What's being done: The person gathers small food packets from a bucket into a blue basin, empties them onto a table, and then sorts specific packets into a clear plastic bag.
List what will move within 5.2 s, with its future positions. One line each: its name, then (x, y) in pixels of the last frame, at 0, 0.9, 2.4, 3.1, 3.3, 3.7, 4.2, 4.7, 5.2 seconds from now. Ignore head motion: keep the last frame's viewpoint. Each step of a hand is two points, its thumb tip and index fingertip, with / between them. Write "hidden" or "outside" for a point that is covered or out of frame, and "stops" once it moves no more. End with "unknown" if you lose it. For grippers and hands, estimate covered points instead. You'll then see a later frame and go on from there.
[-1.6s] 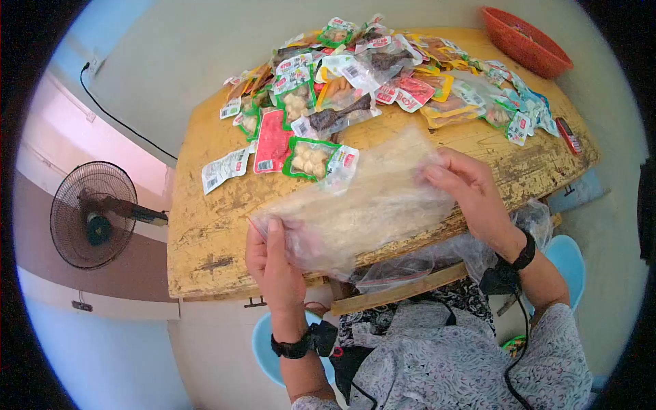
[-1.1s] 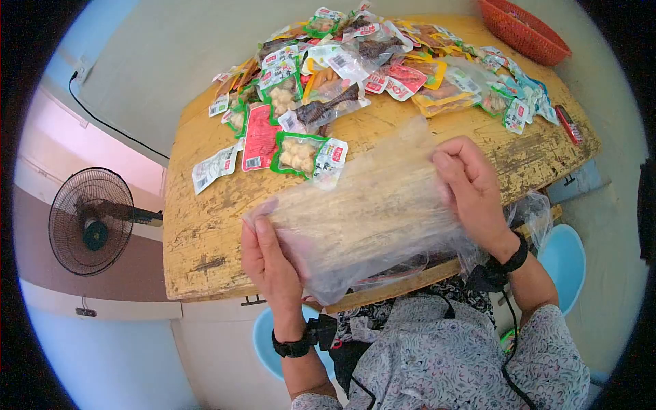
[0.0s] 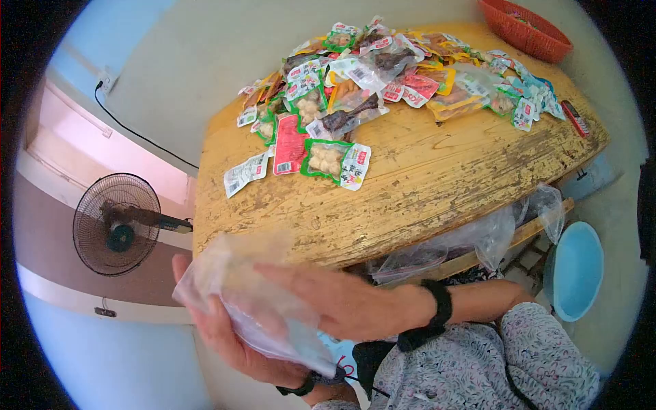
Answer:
clear plastic zip bag: (256, 297) (329, 215) (316, 204) (333, 207) (345, 201) (340, 205) (366, 203) (350, 213) (351, 214)
slim dark duck leg packet, barcode side up: (346, 116) (346, 116) (346, 116) (418, 118) (469, 132) (464, 156) (473, 153) (445, 179) (417, 185)
left hand: (206, 301)/(185, 258) (366, 202)/(344, 165) (415, 199)/(374, 198) (400, 201)/(380, 200) (403, 200)/(387, 199) (389, 207)/(382, 210) (402, 204)/(394, 199) (377, 202)/(375, 203) (391, 214)/(387, 215)
right hand: (298, 315)/(269, 279) (420, 220)/(399, 203) (368, 99)/(382, 88) (452, 123)/(450, 92) (498, 140)/(495, 102) (502, 166)/(494, 145) (509, 169)/(506, 146) (490, 198)/(487, 176) (464, 190)/(454, 164)

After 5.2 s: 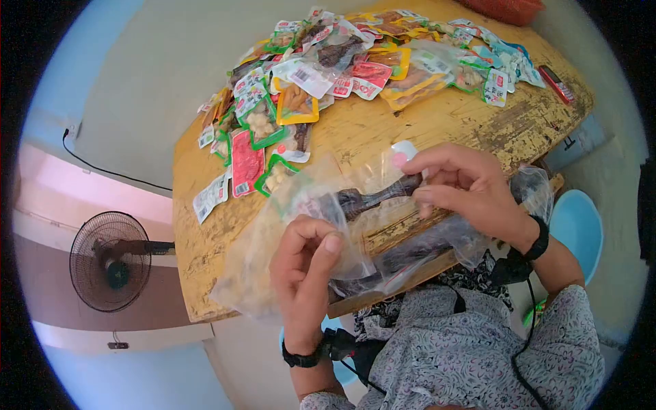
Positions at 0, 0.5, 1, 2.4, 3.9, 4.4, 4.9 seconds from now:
clear plastic zip bag: (292, 246) (259, 262) (284, 272) (283, 250) (291, 254) (286, 246) (281, 251)
slim dark duck leg packet, barcode side up: (364, 200) (332, 169) (307, 241) (316, 230) (305, 252) (280, 265) (280, 265)
left hand: (335, 239)/(332, 240) (316, 255)/(310, 249) (337, 274)/(334, 267) (305, 228)/(280, 201) (313, 262)/(283, 234) (324, 240)/(298, 218) (323, 244)/(297, 221)
right hand: (420, 198)/(406, 169) (402, 168)/(397, 141) (356, 224)/(344, 194) (354, 226)/(348, 193) (341, 239)/(341, 231) (347, 65)/(346, 61) (326, 90)/(310, 67)

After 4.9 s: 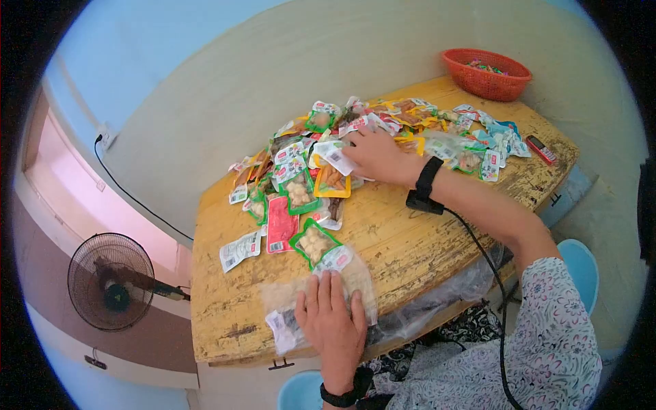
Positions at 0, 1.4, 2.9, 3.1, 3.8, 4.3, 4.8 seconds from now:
clear plastic zip bag: (318, 299) (343, 298) (308, 310) (297, 315) (329, 280) (320, 282) (313, 284)
wide dark duck leg packet, barcode side up: (351, 146) (412, 222) (336, 279) (328, 289) (324, 273) (326, 272) (320, 278)
left hand: (354, 295)/(333, 275) (345, 292)/(292, 266) (362, 284)/(358, 280) (348, 285)/(343, 279) (342, 318)/(323, 304) (318, 304)/(298, 287) (314, 299)/(295, 280)
right hand: (357, 170)/(346, 149) (448, 213)/(440, 205) (366, 267)/(370, 259) (363, 277)/(366, 268) (352, 258)/(355, 245) (361, 284)/(338, 234) (355, 290)/(326, 234)

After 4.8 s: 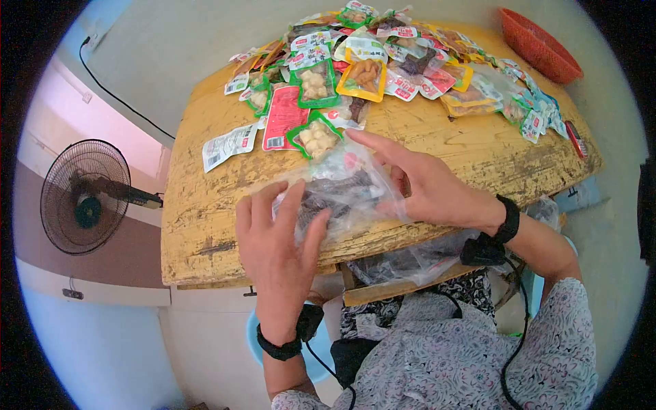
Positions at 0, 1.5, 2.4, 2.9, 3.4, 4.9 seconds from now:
clear plastic zip bag: (328, 195) (342, 194) (362, 187) (357, 187) (363, 188) (364, 202)
dark duck leg packet with red and white label: (414, 64) (414, 64) (414, 64) (409, 68) (446, 80) (402, 190)
left hand: (322, 216)/(301, 185) (313, 225)/(276, 188) (343, 233)/(323, 196) (341, 232)/(323, 198) (341, 232)/(314, 192) (430, 200)/(431, 201)
right hand: (378, 213)/(355, 131) (384, 180)/(365, 150) (420, 136)/(400, 112) (432, 54)/(445, 45) (478, 79)/(484, 78) (469, 182)/(459, 179)

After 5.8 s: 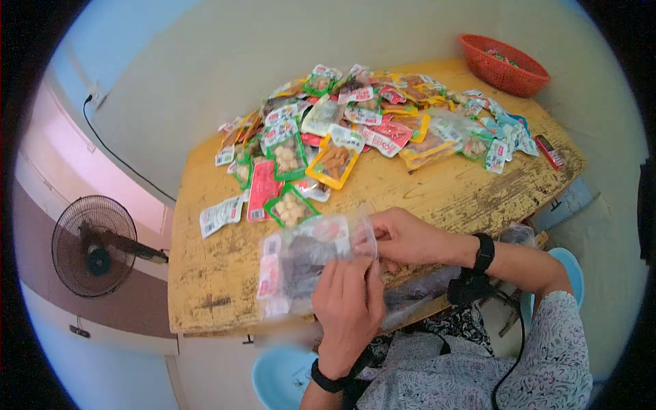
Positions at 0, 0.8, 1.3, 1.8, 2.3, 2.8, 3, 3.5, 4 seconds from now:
clear plastic zip bag: (316, 261) (315, 258) (317, 256) (330, 261) (338, 259) (339, 260) (339, 259) (329, 260) (313, 266)
brown duck leg packet with red and white label: (354, 85) (351, 85) (366, 105) (413, 254) (417, 259) (432, 260) (430, 262) (433, 250) (410, 228)
right hand: (358, 251)/(356, 251) (366, 90)/(375, 83) (377, 103)/(377, 97) (462, 215)/(458, 209) (440, 230)/(408, 230) (466, 249)/(447, 227) (460, 249)/(436, 219) (469, 228)/(451, 195) (452, 212)/(444, 187)

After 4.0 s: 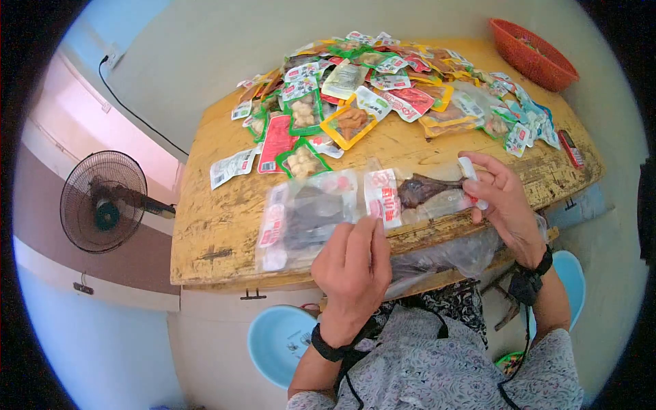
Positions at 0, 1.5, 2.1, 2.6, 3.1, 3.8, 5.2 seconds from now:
clear plastic zip bag: (318, 217) (329, 215) (333, 218) (345, 238) (345, 235) (348, 228) (356, 207)
brown duck leg packet with red and white label: (422, 192) (309, 196) (316, 201) (326, 216) (328, 213) (328, 212) hidden
left hand: (373, 224)/(373, 223) (311, 226)/(305, 206) (309, 229)/(292, 203) (340, 277)/(288, 211) (332, 270)/(294, 211) (349, 273)/(345, 220) (341, 251)/(358, 213)
right hand: (468, 183)/(462, 157) (358, 207)/(349, 145) (354, 220)/(352, 166) (370, 240)/(340, 182) (367, 242)/(350, 180) (367, 226)/(349, 197) (410, 185)/(404, 175)

